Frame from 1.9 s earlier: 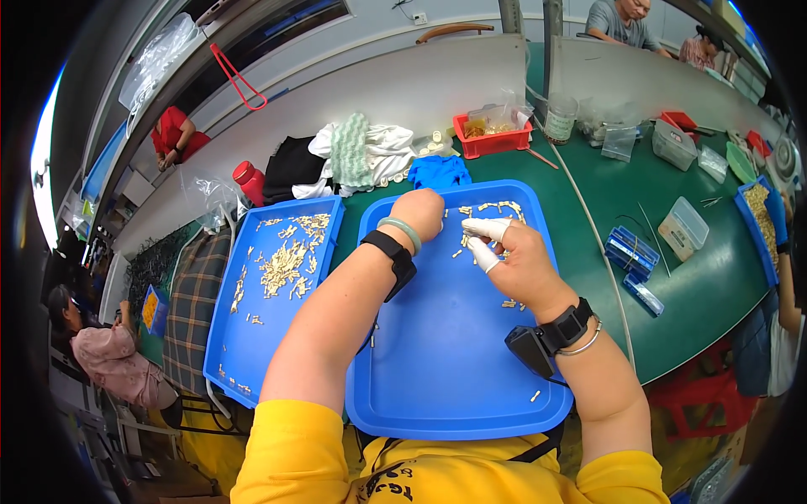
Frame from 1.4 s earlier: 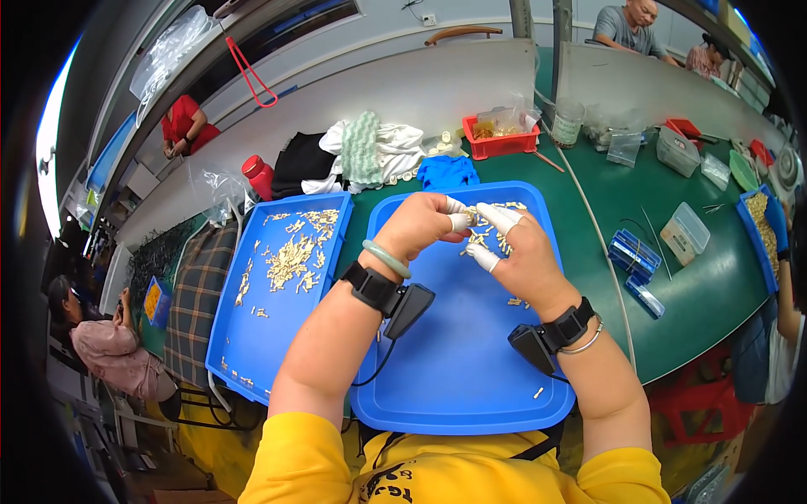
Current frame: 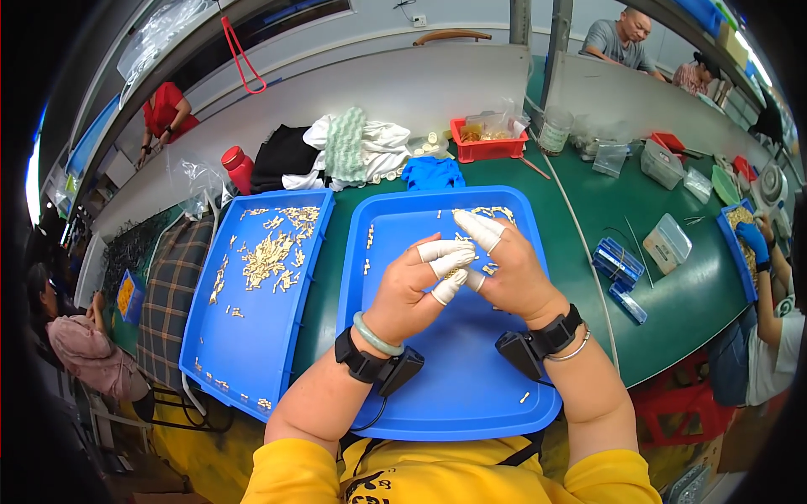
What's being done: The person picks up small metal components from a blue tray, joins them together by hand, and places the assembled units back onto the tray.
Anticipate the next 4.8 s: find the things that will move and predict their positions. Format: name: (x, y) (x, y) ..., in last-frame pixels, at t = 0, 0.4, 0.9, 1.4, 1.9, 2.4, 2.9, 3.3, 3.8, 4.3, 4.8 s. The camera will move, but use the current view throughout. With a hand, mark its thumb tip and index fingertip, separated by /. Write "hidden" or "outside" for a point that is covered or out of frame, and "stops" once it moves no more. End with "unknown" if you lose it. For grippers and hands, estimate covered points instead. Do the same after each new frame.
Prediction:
first bunch of small gold metal components: (459, 272) (408, 244) (378, 233) (363, 229) (305, 223) hidden hidden hidden hidden hidden hidden
left hand: (459, 281)/(473, 261) (400, 237)/(428, 220) (363, 229)/(379, 205) (346, 225)/(358, 200) (291, 206)/(314, 192) (450, 239)/(442, 235) (459, 251)/(446, 246) (458, 240)/(457, 240) (448, 235)/(450, 231) (446, 233)/(443, 232) (440, 233)/(432, 230)

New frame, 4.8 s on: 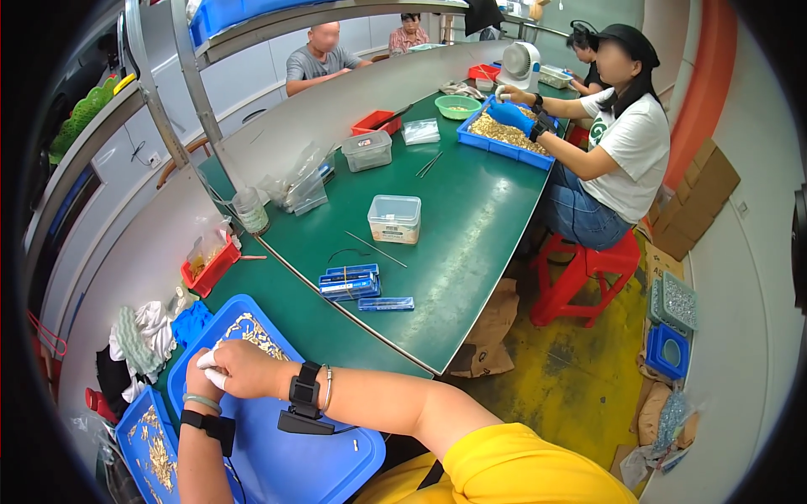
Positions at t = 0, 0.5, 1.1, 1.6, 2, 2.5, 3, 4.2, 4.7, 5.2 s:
left hand: (227, 363)/(222, 365) (217, 366)/(218, 364) (207, 397)/(217, 390) (211, 400)/(218, 388) (215, 409)/(225, 399) (216, 410)/(223, 394) (221, 414)/(230, 402) (223, 418)/(228, 409) (233, 408)/(225, 394) (225, 407)/(214, 391)
right hand: (212, 376)/(203, 369) (212, 375)/(202, 358) (226, 417)/(210, 397) (226, 416)/(214, 399) (230, 420)/(225, 407) (226, 423)/(225, 410) (229, 425)/(229, 414) (225, 422)/(210, 411) (233, 392)/(199, 366) (231, 394)/(199, 367)

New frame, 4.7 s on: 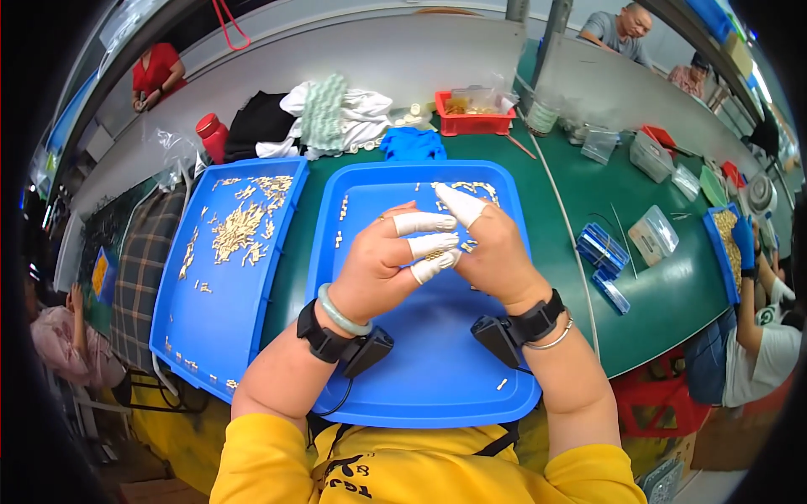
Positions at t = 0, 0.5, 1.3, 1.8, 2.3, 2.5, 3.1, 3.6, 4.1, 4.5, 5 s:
second bunch of small gold metal components: (438, 258) (436, 252) (413, 228) (354, 193) (340, 184) (360, 174) hidden hidden hidden hidden hidden
left hand: (442, 263)/(454, 244) (440, 256)/(453, 233) (423, 238)/(439, 216) (343, 184)/(365, 161) (328, 177)/(345, 154) (344, 166)/(362, 153) (244, 188)/(248, 190) (406, 223)/(420, 201) (419, 223)/(421, 216) (437, 213)/(443, 205) (453, 203)/(446, 203)
right hand: (441, 244)/(438, 193) (438, 244)/(440, 193) (439, 238)/(440, 193) (443, 237)/(443, 193) (443, 235)/(439, 193) (444, 241)/(439, 200) (455, 224)/(449, 183) (464, 209)/(467, 175) (466, 205)/(468, 173) (468, 208)/(468, 180) (464, 207)/(463, 181)

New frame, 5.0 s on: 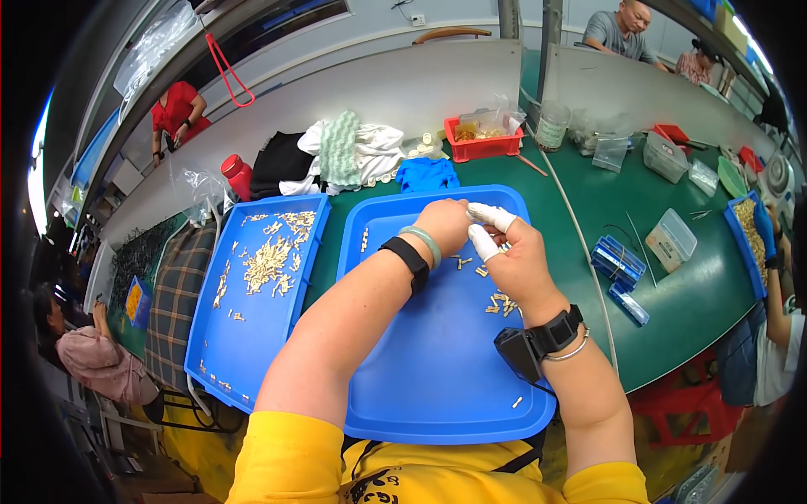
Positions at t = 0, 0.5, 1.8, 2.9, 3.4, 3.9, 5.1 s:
third bunch of small gold metal components: hidden hidden hidden hidden hidden (441, 296) (415, 277)
left hand: (470, 227)/(464, 227) (469, 226)/(468, 219) (459, 219)/(455, 215) (444, 265)/(458, 266) (450, 289)/(460, 275) (448, 303)/(459, 281) (429, 292)/(438, 272)
right hand: (474, 233)/(470, 209) (473, 232)/(470, 210) (477, 226)/(475, 207) (445, 281)/(435, 254) (445, 288)/(430, 254) (450, 277)/(435, 232) (447, 272)/(436, 233)

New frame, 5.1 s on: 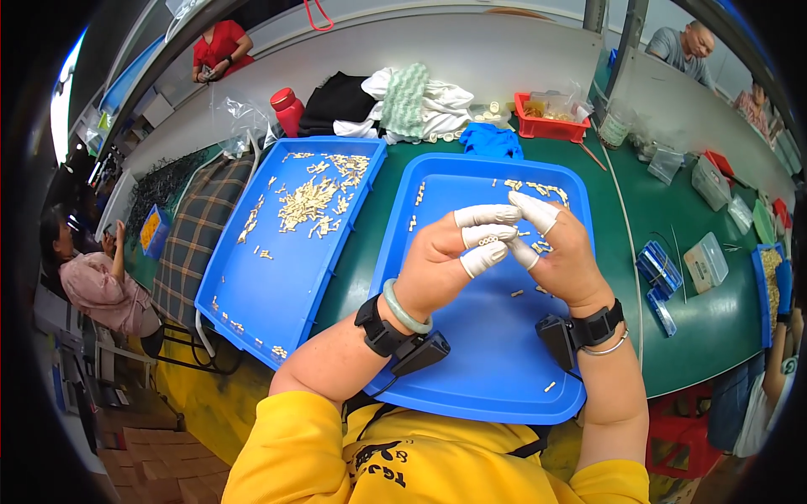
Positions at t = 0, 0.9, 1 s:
third bunch of small gold metal components: (489, 239) (403, 187) (403, 188)
left hand: (500, 258)/(515, 239) (389, 183)/(401, 164) (388, 183)/(399, 164)

